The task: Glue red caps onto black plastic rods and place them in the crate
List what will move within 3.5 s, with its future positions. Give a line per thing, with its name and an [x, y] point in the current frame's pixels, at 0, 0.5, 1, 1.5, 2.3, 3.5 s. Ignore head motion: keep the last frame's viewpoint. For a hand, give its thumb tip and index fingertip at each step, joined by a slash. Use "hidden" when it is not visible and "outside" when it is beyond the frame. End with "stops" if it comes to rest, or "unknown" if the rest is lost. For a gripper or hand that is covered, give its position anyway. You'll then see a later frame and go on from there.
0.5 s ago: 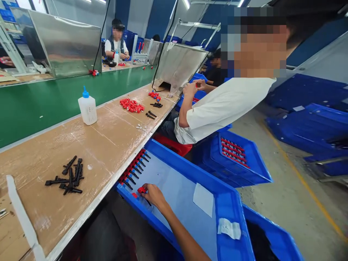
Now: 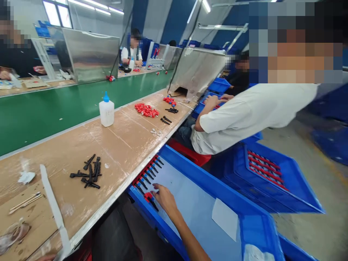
black plastic rod: hidden [97, 191] outside outside outside outside
wooden cotton swab: [19, 233] [19, 233] [19, 233] [13, 241] outside outside
right hand: [151, 186]/[153, 185] [91, 193]/[91, 190] outside [1, 251]/[10, 242] outside outside

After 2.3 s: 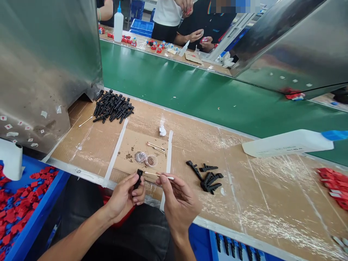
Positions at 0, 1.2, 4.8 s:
black plastic rod: [138, 180] [137, 180] [123, 224]
wooden cotton swab: [159, 175] [153, 178] [158, 160]
left hand: [138, 175]/[143, 183] [137, 175]/[142, 184] [89, 191]/[97, 196]
right hand: [162, 179]/[165, 175] [155, 183]/[156, 177] [131, 217]/[132, 205]

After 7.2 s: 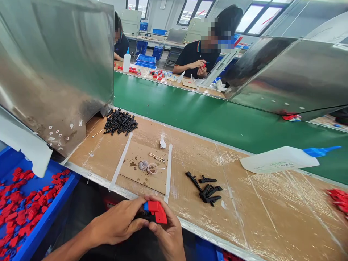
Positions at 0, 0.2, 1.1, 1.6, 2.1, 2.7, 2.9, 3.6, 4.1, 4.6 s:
black plastic rod: [142, 214] [145, 214] [213, 243] outside outside hidden hidden hidden hidden hidden
red cap with blue collar: [157, 211] [159, 214] [240, 247] outside outside hidden hidden hidden hidden hidden
wooden cotton swab: [159, 169] [159, 169] [159, 169] [159, 169] [159, 169] [159, 169] [159, 169] [157, 167] [167, 172] [158, 178]
black plastic rod: hidden hidden hidden hidden hidden [232, 215] [198, 218] [144, 181] stops
left hand: [147, 222]/[154, 200] [147, 221]/[153, 202] [158, 208]/[161, 199] unknown
right hand: [151, 224]/[151, 199] [151, 221]/[151, 201] [233, 249]/[240, 234] outside outside [230, 216]/[223, 206] [206, 221]/[195, 209] [157, 167]/[155, 165] [172, 173]/[172, 171] [161, 181]/[160, 177]

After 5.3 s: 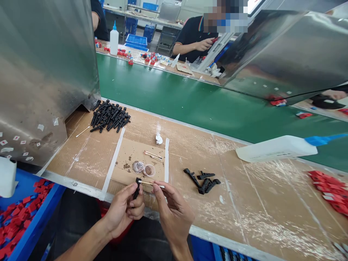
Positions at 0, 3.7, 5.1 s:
wooden cotton swab: [152, 184] [155, 172] [155, 172]
black plastic rod: [136, 188] [139, 223] [137, 225]
red cap with blue collar: hidden [46, 259] [141, 200]
left hand: [137, 184]/[141, 193] outside/[63, 227] [137, 203]/[139, 211]
right hand: [155, 189]/[155, 183] [146, 226]/[143, 208] [145, 220]/[151, 216]

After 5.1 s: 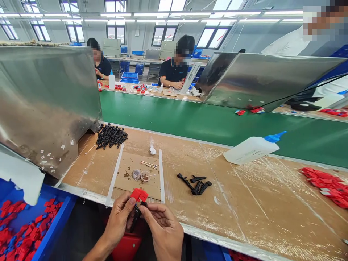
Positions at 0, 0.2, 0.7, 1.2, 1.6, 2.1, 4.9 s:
black plastic rod: [136, 215] [140, 217] [135, 223] [139, 222] [139, 224] hidden hidden
red cap with blue collar: [139, 196] [140, 197] [143, 202] [152, 215] [153, 220] [156, 229] hidden
left hand: [135, 197]/[138, 207] [138, 199]/[139, 208] [137, 202]/[145, 208] [143, 225]/[148, 206] [144, 229]/[149, 205] [146, 237]/[152, 217] [157, 224]/[163, 228]
right hand: [142, 208]/[147, 207] [142, 210]/[147, 211] [141, 214]/[147, 191] [146, 225]/[144, 203] [144, 231]/[149, 204] [146, 238]/[149, 214] unknown

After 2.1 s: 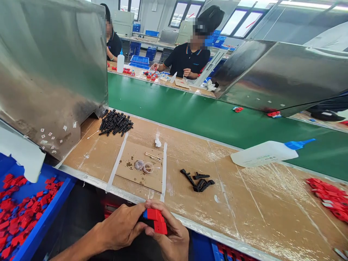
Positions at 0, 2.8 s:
left hand: [145, 225]/[153, 207] [158, 214]/[163, 218]

